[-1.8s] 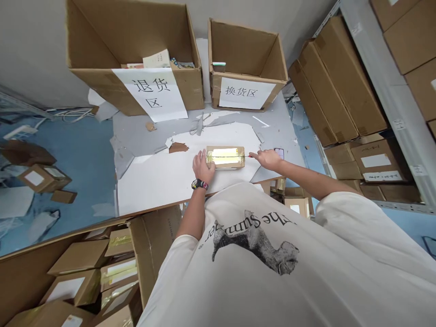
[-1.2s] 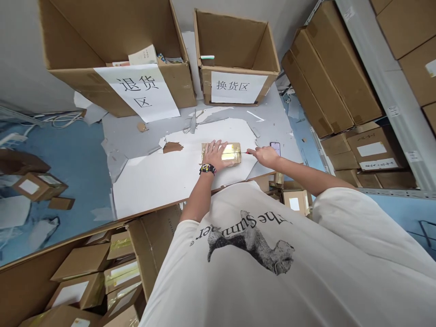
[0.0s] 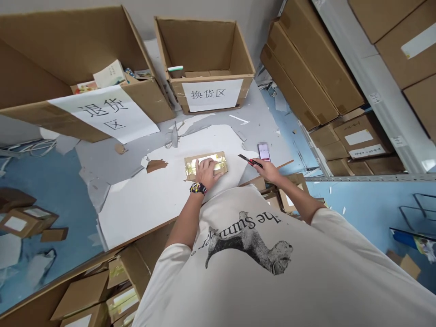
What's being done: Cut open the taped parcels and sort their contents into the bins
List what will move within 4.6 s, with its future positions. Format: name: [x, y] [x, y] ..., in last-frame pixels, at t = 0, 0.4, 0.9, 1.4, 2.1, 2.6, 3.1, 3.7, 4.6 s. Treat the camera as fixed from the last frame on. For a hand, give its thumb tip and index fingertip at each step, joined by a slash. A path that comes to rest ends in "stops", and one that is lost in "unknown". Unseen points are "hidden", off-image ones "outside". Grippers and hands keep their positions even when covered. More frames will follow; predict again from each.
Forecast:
red and black utility knife: [251, 162] [224, 150] [229, 156] [235, 164] [235, 162] [239, 164] [233, 164] [235, 156] [230, 164]
left hand: [222, 172]/[219, 163] [225, 172]/[219, 164] [224, 173]/[219, 166] [222, 174]/[220, 164] [222, 173]/[219, 166] [212, 178]/[213, 166] [205, 175]/[204, 163] [209, 169]/[207, 164] [208, 161]/[208, 151]
right hand: [253, 166]/[249, 161] [222, 160]/[222, 154] [225, 156]/[225, 157] [239, 166]/[238, 170] [238, 165]/[237, 169] [239, 166]/[237, 167] [228, 164]/[230, 164] [236, 155]/[233, 159] [235, 167]/[232, 164]

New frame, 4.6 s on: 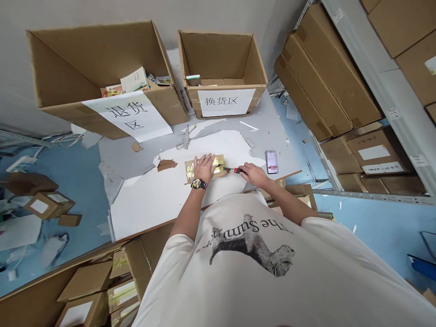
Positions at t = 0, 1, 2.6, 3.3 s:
small cardboard parcel with yellow tape: [206, 169] [207, 167] [222, 163] [223, 163]
red and black utility knife: [236, 170] [251, 145] [201, 172] [191, 179]
left hand: [214, 165]/[216, 155] [219, 165]/[219, 156] [203, 171]/[198, 166] [193, 176]/[188, 173]
right hand: [241, 173]/[238, 170] [249, 147]/[250, 148] [233, 298]/[241, 277] [217, 175]/[215, 166]

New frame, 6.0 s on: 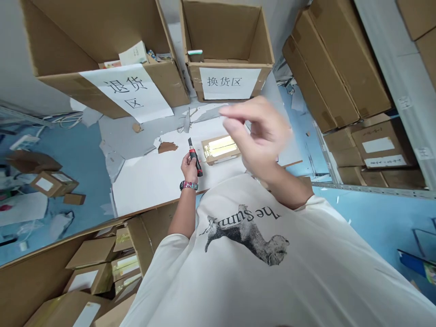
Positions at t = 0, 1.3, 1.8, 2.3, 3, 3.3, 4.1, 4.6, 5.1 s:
red and black utility knife: [194, 157] [198, 161] [198, 160] [198, 162] [198, 161] [199, 164] [201, 165] [204, 165] [205, 170]
left hand: [195, 154]/[190, 151] [197, 165]/[198, 158] [197, 164]/[199, 157] [198, 166]/[201, 159] [196, 167]/[199, 158] [198, 168]/[199, 160] [198, 169]/[202, 160] [202, 170]/[205, 163] [202, 175]/[205, 168]
right hand: [225, 128]/[215, 119] [217, 155]/[214, 152] [217, 155]/[215, 153] [218, 156]/[217, 155] [213, 156]/[214, 154] [209, 159]/[212, 155] [213, 158]/[215, 158] stops

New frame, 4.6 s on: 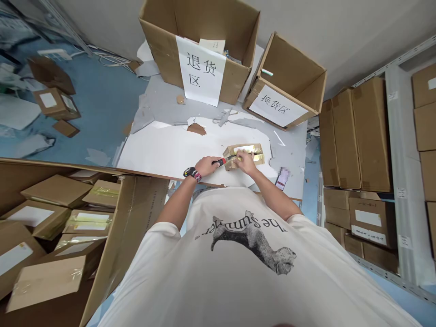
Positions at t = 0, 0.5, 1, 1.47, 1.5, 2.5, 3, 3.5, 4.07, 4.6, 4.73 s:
red and black utility knife: [222, 161] [221, 165] [219, 167] [219, 170] [219, 170] [205, 156] [205, 145] [210, 149] [216, 149] [216, 145] [208, 142]
left hand: [219, 164]/[223, 160] [217, 169]/[221, 165] [217, 168]/[222, 165] [217, 171]/[222, 166] [217, 171]/[222, 166] [205, 153]/[203, 154] [207, 147]/[204, 145] [209, 156]/[208, 147] [212, 154]/[214, 146] [210, 150]/[212, 142] [205, 147]/[207, 139]
right hand: [234, 160]/[236, 161] [236, 160]/[234, 161] [235, 158]/[233, 159] [235, 157]/[233, 157] [235, 156]/[233, 157] [238, 158]/[235, 150] [235, 147]/[235, 137] [235, 146]/[232, 138] stops

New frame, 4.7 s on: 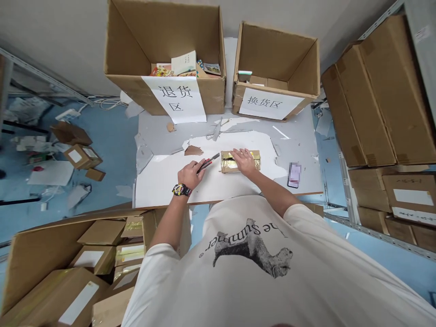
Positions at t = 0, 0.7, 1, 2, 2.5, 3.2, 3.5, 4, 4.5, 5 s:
small cardboard parcel with yellow tape: [240, 162] [241, 160] [240, 161] [240, 158] [240, 164] [241, 172] [243, 167] stops
red and black utility knife: [207, 163] [204, 170] [204, 169] [202, 173] [202, 173] [202, 173] [202, 173] [203, 168] [224, 166] [250, 163]
left hand: [206, 168]/[206, 158] [204, 179]/[201, 169] [204, 180]/[201, 168] [225, 170]/[224, 159] unknown
right hand: [236, 157]/[230, 152] [239, 161]/[235, 155] [259, 167]/[256, 160] [260, 165]/[257, 158] [252, 171]/[252, 167] [260, 173]/[257, 167] [253, 171]/[257, 160] [253, 169]/[256, 161] [260, 174]/[263, 166] [241, 164]/[245, 159]

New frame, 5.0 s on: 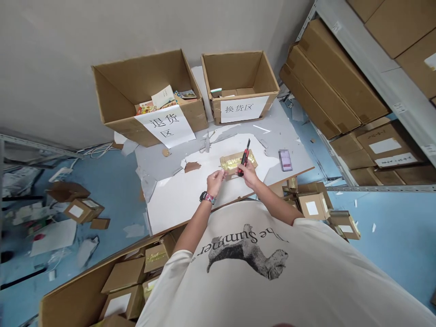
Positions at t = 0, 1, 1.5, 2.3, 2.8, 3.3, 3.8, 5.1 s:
red and black utility knife: [244, 159] [247, 159] [242, 166] [239, 164] [238, 164] [239, 164] [251, 159] [265, 157]
left hand: [224, 169]/[226, 172] [228, 169]/[224, 162] [228, 173]/[223, 161] [229, 173]/[221, 160] [230, 173]/[222, 160] [229, 173]/[222, 160] [230, 172]/[222, 159] [235, 173]/[220, 161]
right hand: [237, 163]/[239, 158] [252, 162]/[246, 160] [248, 166]/[241, 164] [242, 164]/[237, 163] [242, 164]/[237, 163] [245, 163]/[241, 164] [258, 159]/[253, 160] [272, 155]/[268, 157]

